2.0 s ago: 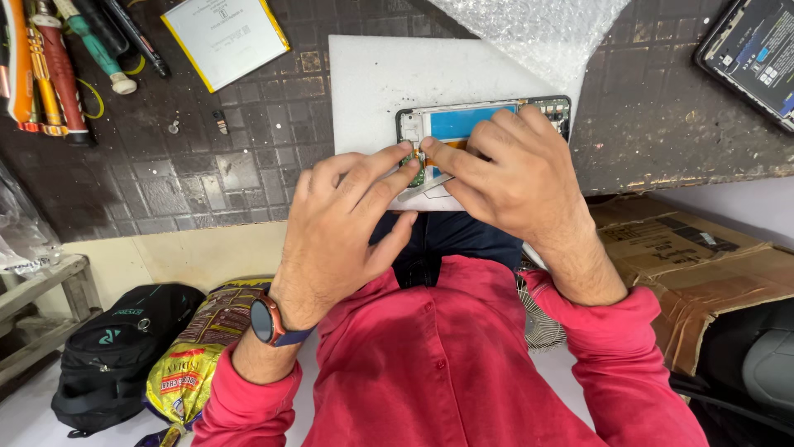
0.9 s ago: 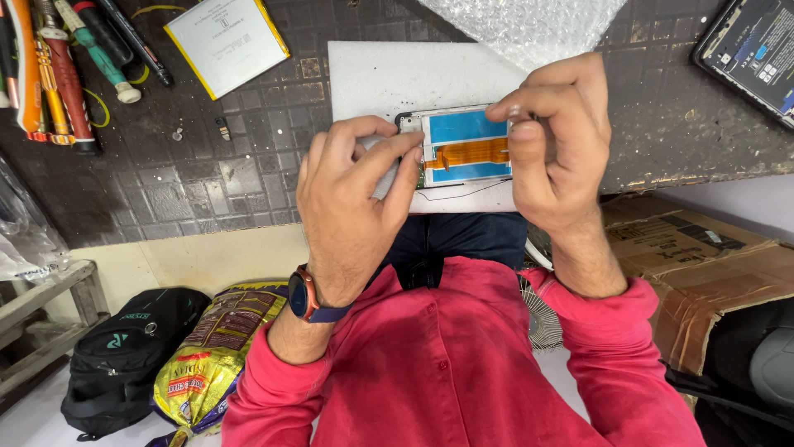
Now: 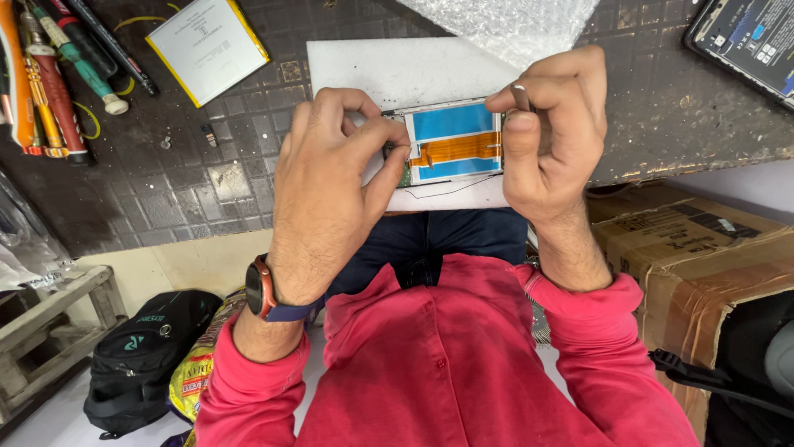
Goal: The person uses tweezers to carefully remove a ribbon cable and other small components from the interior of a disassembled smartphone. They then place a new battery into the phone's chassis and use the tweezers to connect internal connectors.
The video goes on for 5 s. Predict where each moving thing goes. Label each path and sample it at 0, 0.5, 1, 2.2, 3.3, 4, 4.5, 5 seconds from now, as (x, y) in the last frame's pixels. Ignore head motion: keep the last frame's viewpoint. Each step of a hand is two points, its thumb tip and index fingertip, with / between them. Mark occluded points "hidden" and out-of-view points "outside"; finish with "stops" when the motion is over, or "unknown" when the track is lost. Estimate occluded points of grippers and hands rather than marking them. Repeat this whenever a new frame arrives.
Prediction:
metal tweezers: (521, 98) (522, 96) (528, 89) (522, 89) (493, 118) (475, 120) (483, 123) (481, 130)
small green circuit board: (404, 176) (400, 174) (399, 174) (399, 172) (390, 165) (387, 163) (388, 169) (390, 170)
left hand: (402, 155)/(399, 140) (404, 148)/(376, 130) (400, 143)/(395, 120) (411, 142)/(374, 121) (402, 180)/(384, 146) (402, 171)/(384, 146) (402, 170)/(395, 147) (405, 172)/(397, 147)
right hand: (514, 115)/(501, 99) (515, 116)/(503, 100) (521, 111)/(515, 96) (519, 106)/(512, 91) (454, 125)/(458, 118) (446, 125)/(447, 122) (449, 130)/(452, 122) (445, 137)/(453, 129)

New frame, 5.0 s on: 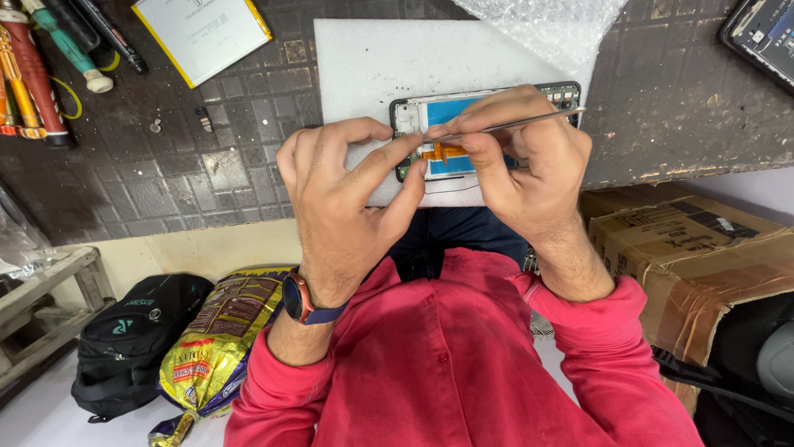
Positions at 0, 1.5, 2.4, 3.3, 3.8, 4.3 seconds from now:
metal tweezers: (506, 125) (503, 131) (500, 137) (498, 149) (542, 125) (537, 118)
small green circuit board: (406, 164) (407, 160) (406, 148) (407, 145) (405, 144) (398, 145)
left hand: (421, 166)/(415, 139) (420, 159)/(411, 133) (415, 163)/(407, 151) (415, 165)/(404, 146) (420, 177)/(413, 159) (423, 189)/(409, 155)
right hand: (467, 131)/(476, 123) (462, 132)/(470, 125) (457, 130)/(466, 131) (451, 140)/(463, 135) (501, 127)/(508, 113) (502, 121)/(507, 106)

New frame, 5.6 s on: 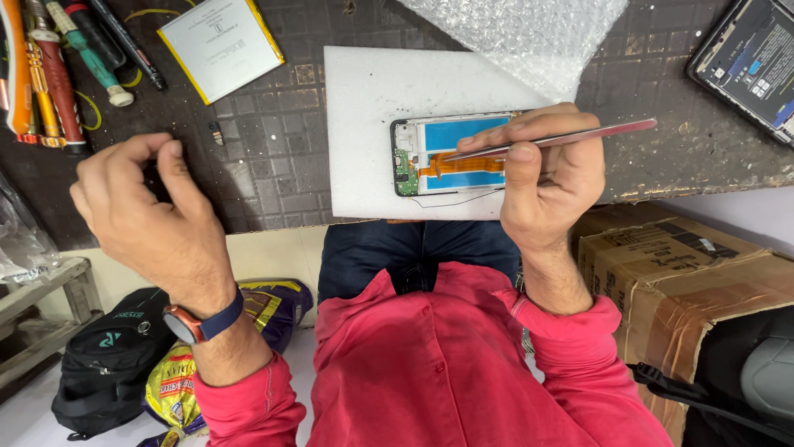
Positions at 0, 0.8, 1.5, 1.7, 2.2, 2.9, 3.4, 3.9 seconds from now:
metal tweezers: (550, 142) (565, 144) (627, 199) (633, 205) (628, 219) (624, 219) (625, 213) (629, 214)
left hand: (170, 157)/(166, 155) (240, 155)/(231, 153) (171, 152)/(163, 140) (175, 155)/(161, 138) (237, 151)/(229, 147) (274, 89)/(256, 81) (328, 37)/(307, 2) (437, 144)/(431, 108)
right hand: (518, 146)/(525, 129) (540, 149)/(543, 134) (613, 198)/(613, 169) (624, 203)/(625, 173) (616, 212)/(619, 179) (595, 223)/(603, 180) (603, 214)/(607, 174) (615, 216)/(609, 175)

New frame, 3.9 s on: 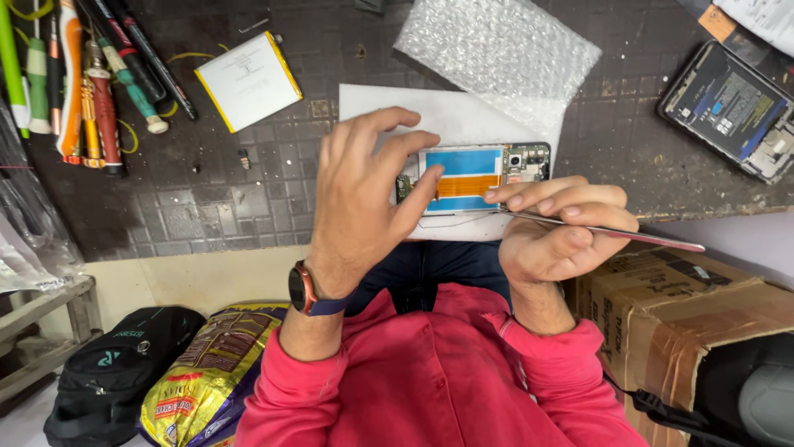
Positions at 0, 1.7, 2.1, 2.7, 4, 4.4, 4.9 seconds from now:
metal tweezers: (602, 230) hidden hidden (681, 221) (610, 260) (511, 196) (422, 138)
opened smartphone chassis: (473, 179) (467, 168) (469, 167) (473, 173) (473, 177) (473, 177) (454, 183)
black speaker module: hidden hidden hidden (542, 184) (544, 201) (467, 157) (415, 159)
left hand: (434, 169)/(429, 138) (407, 185)/(405, 139) (401, 180)/(405, 138) (419, 187)/(406, 147) (414, 78)/(413, 64) (381, 118)/(377, 90) (386, 190)/(386, 165)

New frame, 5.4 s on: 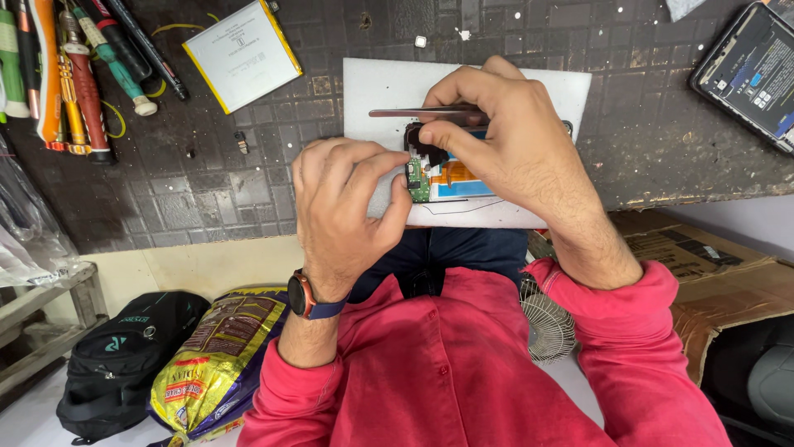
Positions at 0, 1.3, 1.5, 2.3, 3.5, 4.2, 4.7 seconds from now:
metal tweezers: (428, 113) (430, 112) (446, 119) (428, 128) (418, 116) (420, 112) (413, 107)
left hand: (397, 179)/(400, 158) (399, 179)/(412, 149) (399, 178)/(412, 148) (401, 181)/(405, 143) (421, 179)/(399, 147) (417, 187)/(402, 168) (421, 186)/(399, 157)
right hand: (424, 131)/(432, 109) (432, 136)/(444, 113) (442, 155)/(455, 122) (443, 160)/(438, 128) (424, 138)/(432, 118) (427, 134)/(438, 112) (425, 130)/(436, 113)

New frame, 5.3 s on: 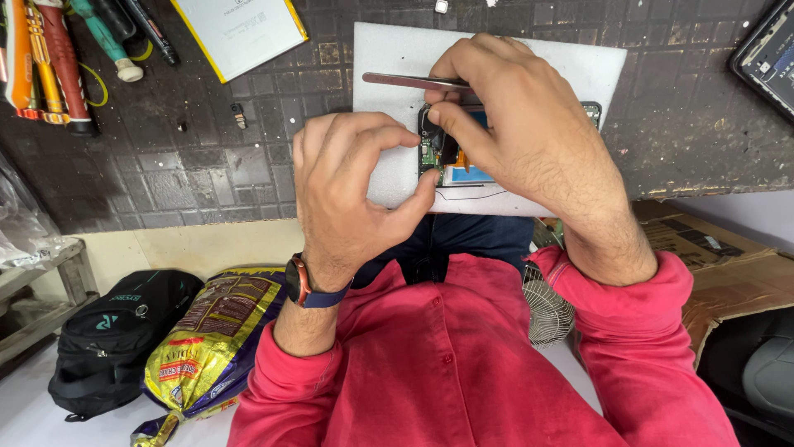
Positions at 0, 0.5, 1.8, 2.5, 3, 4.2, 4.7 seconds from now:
metal tweezers: (422, 83) (421, 89) (435, 100) (494, 125) (439, 193) (464, 121) (472, 153)
opened smartphone chassis: (469, 161) (467, 163) (483, 144) (490, 144) (511, 146) (498, 151) (508, 140)
black speaker module: (434, 128) (434, 129) (440, 126) (446, 131) stops
left hand: (429, 170)/(408, 139) (429, 173)/(411, 133) (429, 170)/(421, 136) (429, 168)/(436, 130) (408, 167)/(433, 131) (431, 178)/(435, 129) (447, 162)/(435, 131)
right hand: (438, 110)/(443, 91) (434, 115)/(442, 91) (442, 137)/(457, 107) (484, 144)/(501, 133) (450, 200)/(451, 163) (458, 181)/(479, 126) (466, 164)/(479, 151)

